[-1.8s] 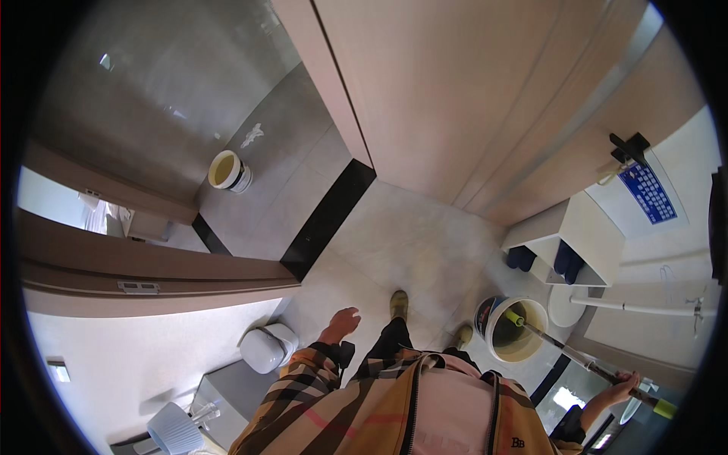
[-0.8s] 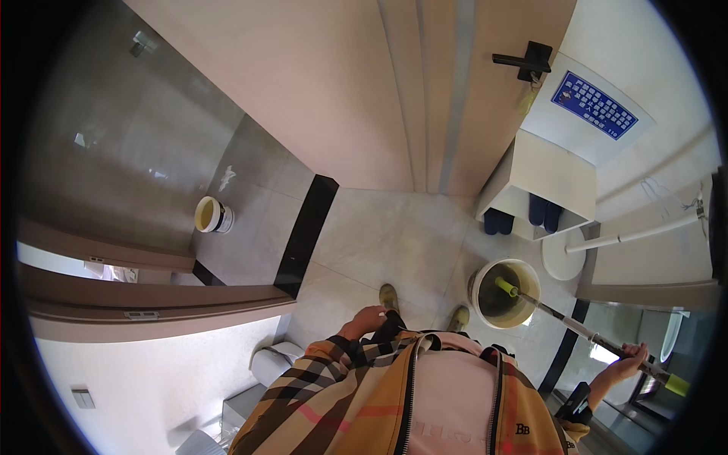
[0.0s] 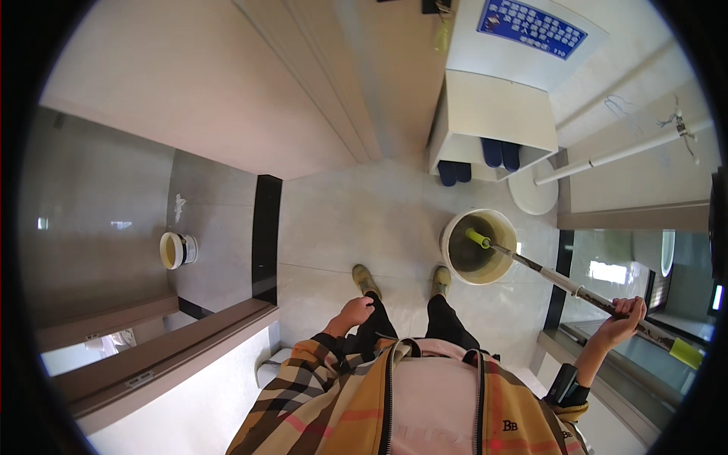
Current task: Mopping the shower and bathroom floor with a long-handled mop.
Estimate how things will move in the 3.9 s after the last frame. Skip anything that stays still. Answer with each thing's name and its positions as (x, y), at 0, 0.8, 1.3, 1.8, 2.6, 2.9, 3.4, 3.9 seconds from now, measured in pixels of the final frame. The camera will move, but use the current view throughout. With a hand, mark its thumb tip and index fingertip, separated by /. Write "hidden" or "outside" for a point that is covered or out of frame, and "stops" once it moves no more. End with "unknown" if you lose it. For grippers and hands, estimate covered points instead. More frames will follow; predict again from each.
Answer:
long-handled mop with green grip: (571, 287) hidden hidden (530, 263) (462, 245) (445, 233) (393, 213) (355, 219)
white bucket with blue label and wire handle: (479, 246) (480, 246) (478, 244) (447, 232) (356, 231) stops
left hand: (373, 308)/(372, 302) (459, 274)/(447, 266) (453, 267)/(448, 263) (417, 246)/(413, 241) (321, 249)/(324, 239) (328, 258)/(318, 248) (338, 311)/(338, 306) (313, 313)/(313, 309)

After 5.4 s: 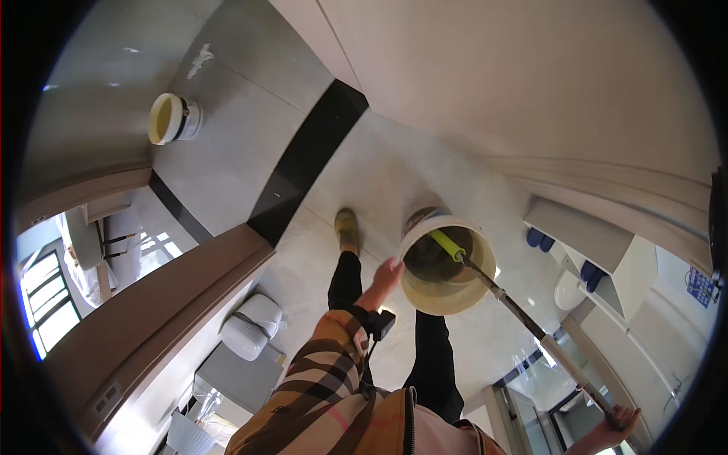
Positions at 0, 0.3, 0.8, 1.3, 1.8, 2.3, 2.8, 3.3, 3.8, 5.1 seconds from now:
long-handled mop with green grip: (540, 336) (539, 336) (545, 347) (549, 311) (442, 308) (390, 272) (388, 269) (380, 320) (325, 341) (261, 293)
left hand: (403, 269)/(396, 264) (394, 253)/(397, 256) (459, 262)/(462, 243) (537, 303)/(546, 292) (462, 308)/(460, 287) (295, 343)/(311, 323) (311, 346)/(331, 329) (358, 353)/(352, 341) (359, 346)/(359, 336) (311, 301)/(321, 276)
right hand: (638, 415)/(628, 421) (642, 416)/(632, 422) (646, 423)/(641, 424) (596, 356)/(611, 329) (479, 336)/(480, 328) (479, 277)/(477, 272) (469, 257)/(465, 257) (453, 319)/(448, 322) (455, 285)/(443, 286) (457, 273)/(458, 286)

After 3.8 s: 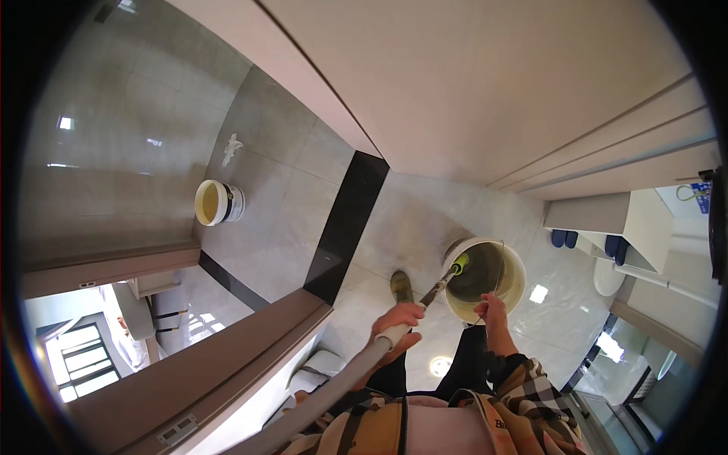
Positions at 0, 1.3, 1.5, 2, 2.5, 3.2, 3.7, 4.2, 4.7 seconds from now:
long-handled mop with green grip: (390, 337) (333, 317) (291, 295) (207, 280) (147, 275) (168, 227) (182, 188) (173, 178) (138, 185)
white bucket with blue label and wire handle: (483, 280) (471, 273) (453, 262) (357, 220) (240, 182) (241, 134) (271, 114) stops
left hand: (416, 337)/(415, 326) (374, 314)/(379, 293) (330, 294)/(335, 275) (223, 274)/(225, 259) (151, 262)/(151, 251) (167, 230)/(169, 227) (183, 180)/(185, 180) (174, 167)/(178, 168) (137, 175)/(138, 177)
right hand: (490, 292)/(481, 297) (488, 282)/(492, 292) (474, 271)/(478, 279) (375, 244)/(392, 244) (247, 174)/(258, 175) (242, 127)/(248, 123) (278, 98)/(285, 96) (276, 46)/(278, 44) (162, 126)/(158, 125)

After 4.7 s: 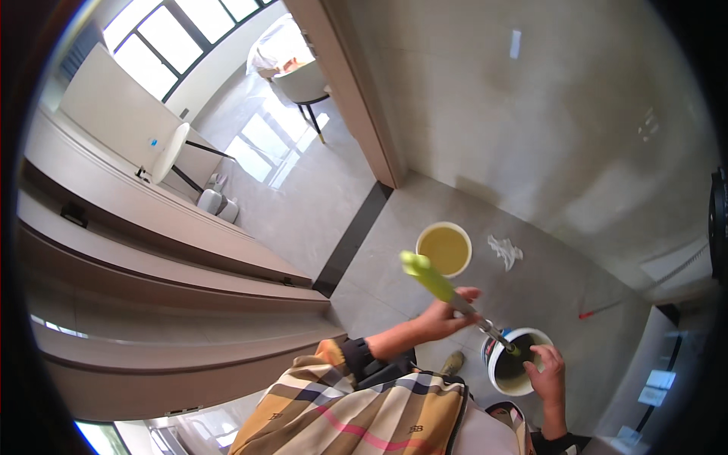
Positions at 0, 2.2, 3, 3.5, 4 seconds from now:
long-handled mop with green grip: (464, 307) (588, 378) hidden hidden (593, 329)
left hand: (478, 320)/(479, 294) (363, 312)/(365, 305) (405, 293)/(407, 286) (420, 253)/(424, 248) (542, 57)/(553, 55)

